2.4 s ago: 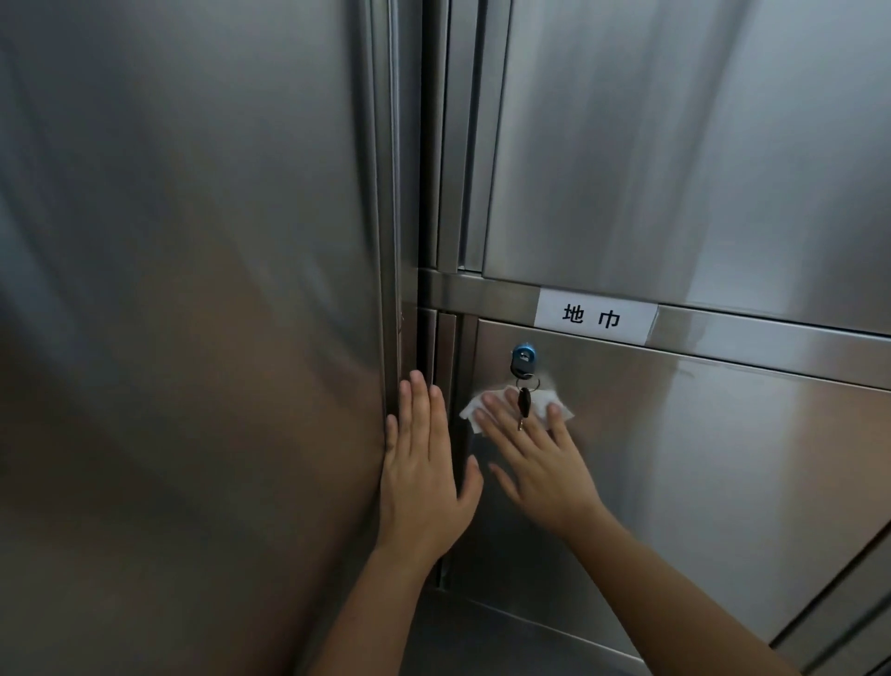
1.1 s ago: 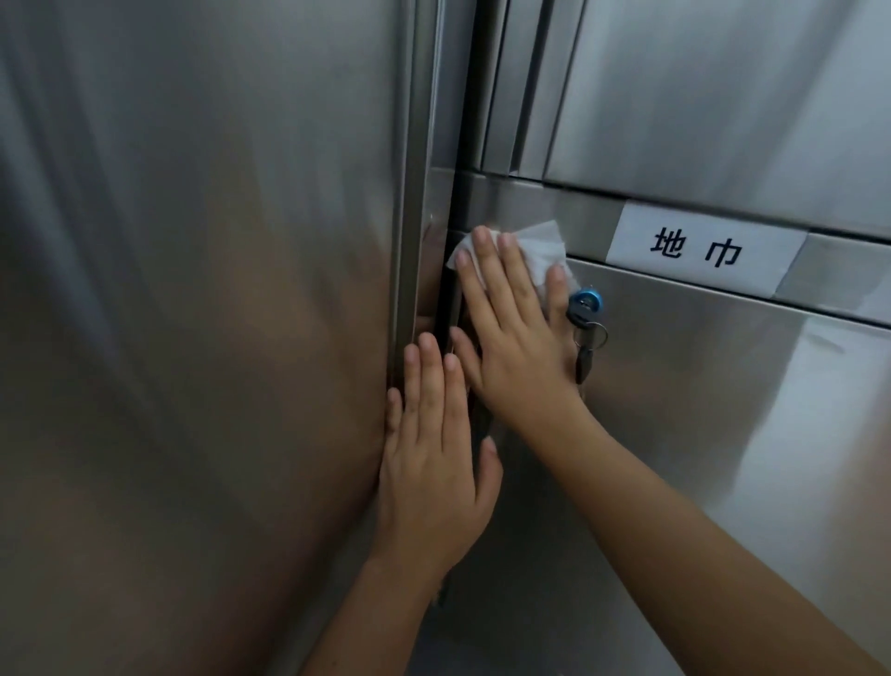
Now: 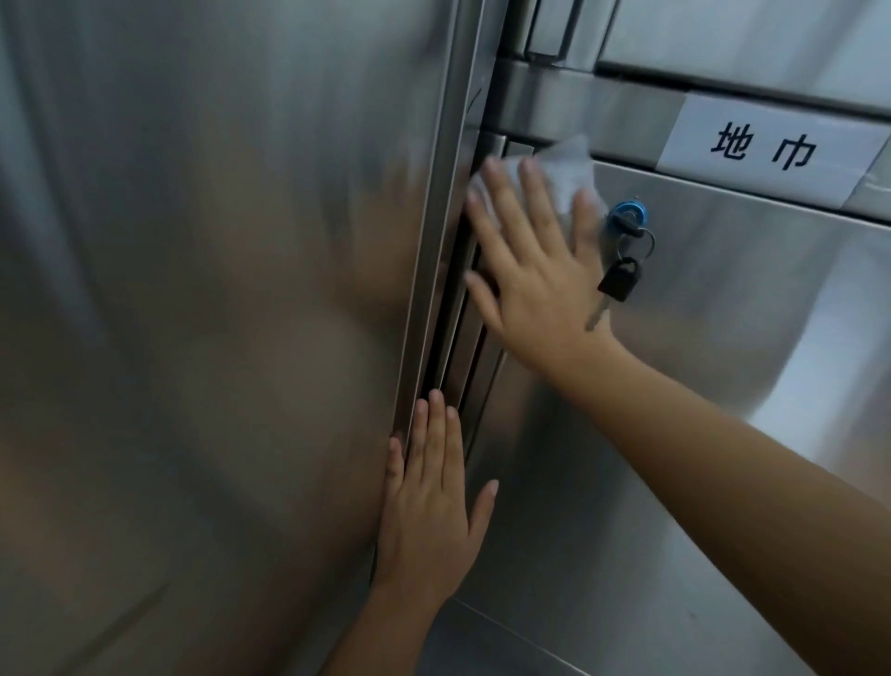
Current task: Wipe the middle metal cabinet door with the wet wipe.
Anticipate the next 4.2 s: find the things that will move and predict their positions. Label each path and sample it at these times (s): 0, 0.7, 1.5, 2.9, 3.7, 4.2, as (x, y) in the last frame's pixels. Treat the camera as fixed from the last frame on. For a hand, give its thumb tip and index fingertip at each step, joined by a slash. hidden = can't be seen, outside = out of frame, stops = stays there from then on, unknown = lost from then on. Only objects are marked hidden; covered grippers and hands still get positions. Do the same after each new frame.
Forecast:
white wet wipe: (546, 181) (515, 296) (463, 460) (437, 522) (456, 437) (525, 239)
left hand: (488, 462)/(440, 410) (468, 519)/(427, 453) (442, 602)/(398, 535) (452, 649)/(395, 550) (462, 584)/(411, 501) (485, 465)/(422, 390)
right hand: (472, 265)/(485, 184) (460, 369)/(458, 300) (446, 535)/(418, 484) (428, 588)/(399, 540) (441, 508)/(412, 456) (472, 303)/(470, 230)

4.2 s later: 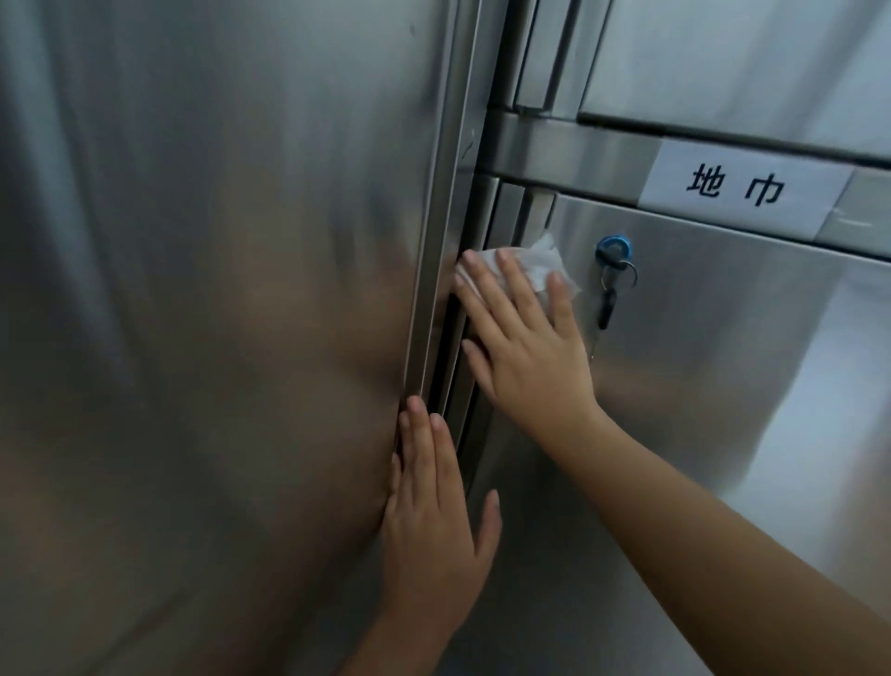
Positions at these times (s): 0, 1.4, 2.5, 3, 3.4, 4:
white wet wipe: (521, 270) (561, 253) (581, 215) (575, 231) (550, 286) (544, 320)
left hand: (486, 488)/(425, 414) (485, 501)/(435, 413) (484, 507)/(436, 417) stops
right hand: (472, 330)/(468, 262) (459, 296)/(546, 228) (478, 265)/(556, 198) (479, 286)/(546, 220) (462, 337)/(528, 270) (458, 361)/(526, 307)

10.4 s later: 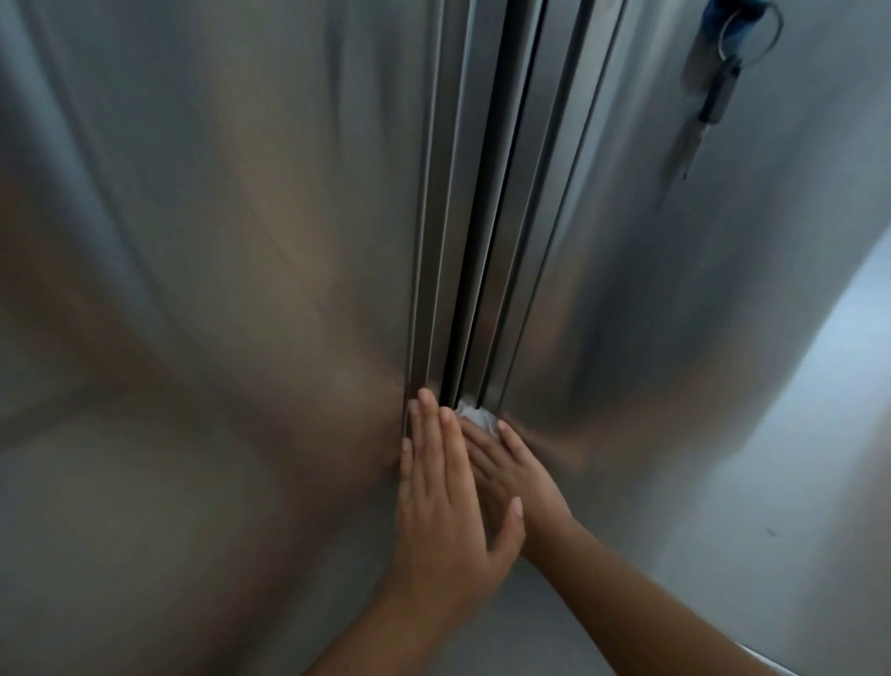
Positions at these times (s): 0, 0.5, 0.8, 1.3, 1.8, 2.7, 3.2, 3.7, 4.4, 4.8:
white wet wipe: hidden (520, 249) (561, 80) outside outside outside (594, 145) (631, 178) outside hidden
left hand: (517, 495)/(445, 407) (539, 358)/(478, 257) (567, 310)/(490, 192) (563, 311)/(486, 193) (555, 317)/(484, 197) (565, 318)/(489, 186) (575, 323)/(492, 181) (607, 328)/(544, 203) outside unknown

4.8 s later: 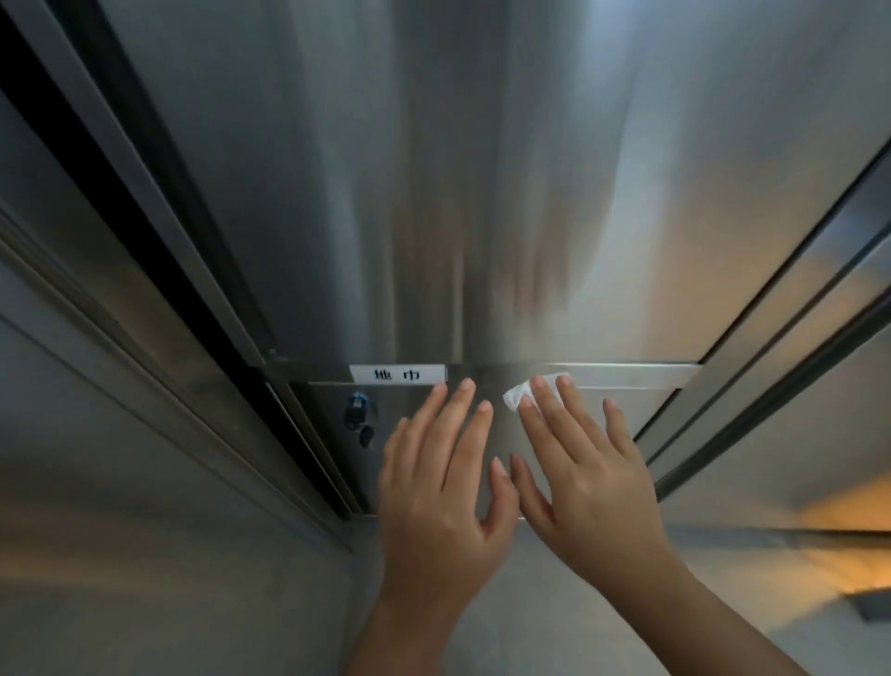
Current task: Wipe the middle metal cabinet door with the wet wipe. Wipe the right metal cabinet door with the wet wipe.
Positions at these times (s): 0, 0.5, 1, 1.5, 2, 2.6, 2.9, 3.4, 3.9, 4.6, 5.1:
white wet wipe: (526, 397) outside hidden hidden hidden hidden hidden hidden hidden hidden hidden
right hand: (519, 443)/(531, 399) outside unknown

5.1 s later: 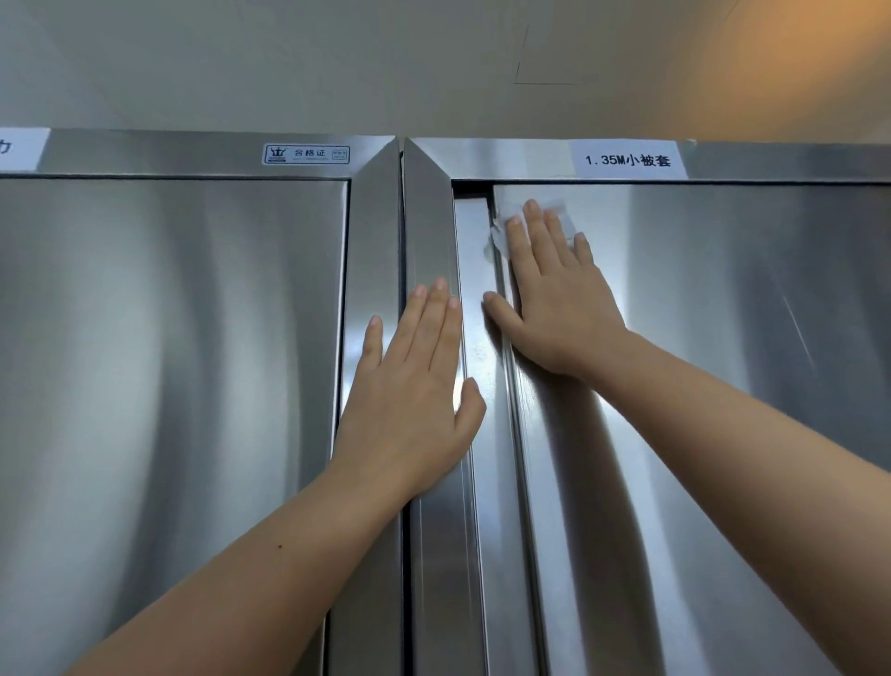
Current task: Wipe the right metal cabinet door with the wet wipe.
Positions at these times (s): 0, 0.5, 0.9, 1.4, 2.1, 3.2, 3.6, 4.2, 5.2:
white wet wipe: (533, 230) (535, 222) (530, 215) (530, 236) (516, 230) (523, 277) (514, 219) (513, 217) (537, 375)
left hand: (468, 373)/(452, 281) (469, 374)/(452, 281) (469, 374)/(451, 279) (469, 375)/(452, 286) (467, 374)/(452, 283) (436, 391)/(425, 306) (430, 396)/(422, 315) (428, 405)/(420, 326) (422, 484)/(415, 396)
right hand: (488, 284)/(515, 206) (472, 282)/(509, 203) (469, 267)/(500, 187) (466, 290)/(490, 212) (467, 258)/(484, 209) (445, 305)/(489, 243) (433, 249)/(483, 194) (429, 244)/(484, 190) (446, 417)/(499, 338)

